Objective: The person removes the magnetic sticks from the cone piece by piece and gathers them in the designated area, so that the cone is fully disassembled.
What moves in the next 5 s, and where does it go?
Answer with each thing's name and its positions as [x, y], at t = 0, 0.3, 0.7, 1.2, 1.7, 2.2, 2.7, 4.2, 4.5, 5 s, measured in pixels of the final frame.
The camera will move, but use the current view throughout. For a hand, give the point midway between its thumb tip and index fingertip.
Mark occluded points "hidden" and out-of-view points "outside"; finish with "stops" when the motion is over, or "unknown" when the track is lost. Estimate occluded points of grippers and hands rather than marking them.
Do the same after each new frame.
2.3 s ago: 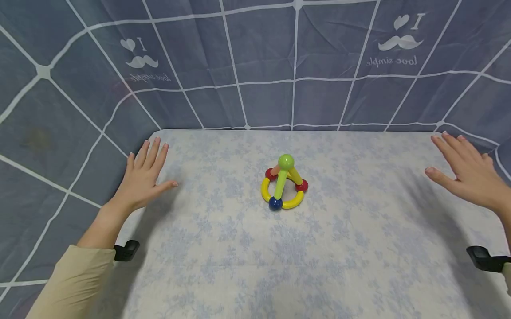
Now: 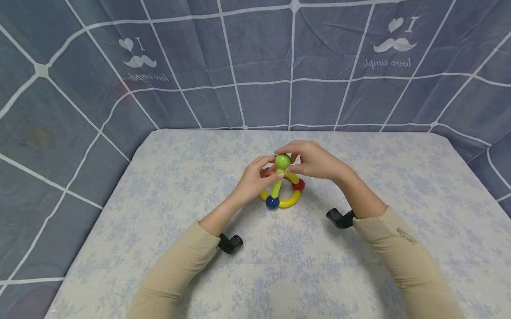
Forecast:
green magnetic ball: [283, 161] [282, 161] [282, 161] [282, 161] [283, 162] [284, 162] [284, 161] [286, 157] [293, 153] [308, 150]
right hand: [279, 163] [275, 166] [277, 165] [277, 165] [277, 164] [277, 163] [277, 162] [281, 158] [288, 153] [303, 150]

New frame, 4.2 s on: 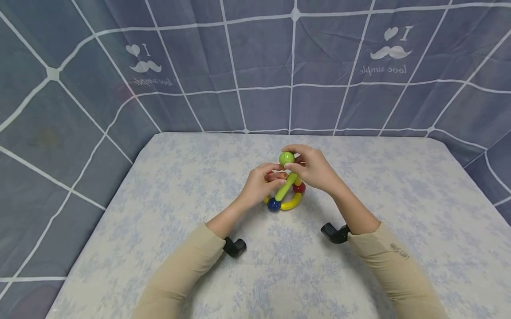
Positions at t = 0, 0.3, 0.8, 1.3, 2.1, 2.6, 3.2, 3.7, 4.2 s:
green magnetic ball: [287, 159] [293, 155] [308, 152] [326, 153] [338, 159] stops
right hand: [282, 159] [288, 155] [303, 152] [321, 151] [333, 156] stops

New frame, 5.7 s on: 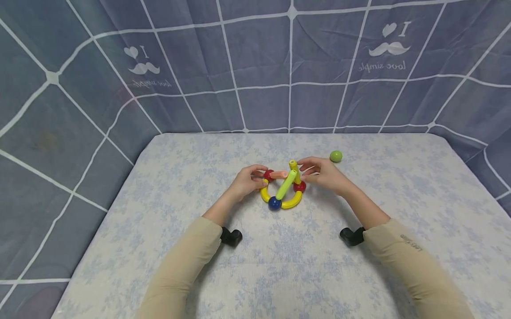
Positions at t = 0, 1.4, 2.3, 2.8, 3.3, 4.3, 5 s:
straight yellow magnetic stick: [295, 172] [300, 166] [299, 163] [301, 161] [304, 157] [329, 143] [354, 142]
right hand: [297, 172] [295, 176] [294, 173] [297, 169] [300, 167] [324, 151] [350, 149]

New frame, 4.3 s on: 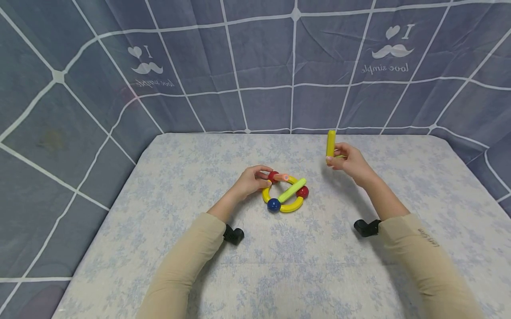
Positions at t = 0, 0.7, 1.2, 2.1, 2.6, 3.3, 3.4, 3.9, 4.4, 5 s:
straight yellow magnetic stick: [331, 144] [356, 144] [355, 149] [351, 153] [349, 154] stops
right hand: [326, 153] [351, 150] [353, 156] [350, 158] [349, 160] [348, 160] [348, 160] [349, 160] [347, 160] [320, 176]

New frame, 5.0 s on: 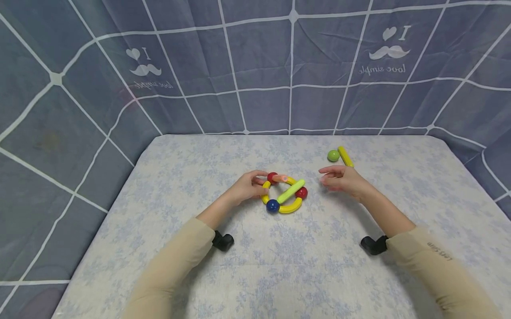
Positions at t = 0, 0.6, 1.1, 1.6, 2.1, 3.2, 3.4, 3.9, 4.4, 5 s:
light green magnetic stick: [291, 191] [291, 191] [291, 189] [289, 190] [288, 190] [289, 191] [289, 191] [289, 191] [289, 192] [305, 186]
left hand: [267, 183] [269, 191] [269, 191] [270, 195] [272, 200] [273, 203] [273, 203] [273, 203] [272, 203] [271, 196]
right hand: [318, 177] [301, 181] [299, 181] [294, 182] [285, 189] [284, 188] [284, 189] [284, 188] [284, 191] [301, 186]

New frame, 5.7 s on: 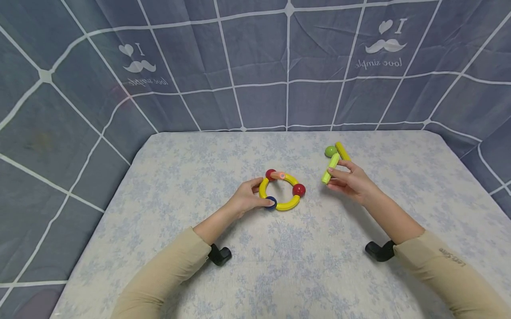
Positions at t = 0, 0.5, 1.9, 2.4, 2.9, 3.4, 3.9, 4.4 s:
light green magnetic stick: [331, 168] [345, 164] [354, 150] [353, 152] stops
right hand: [329, 165] [344, 160] [353, 151] stops

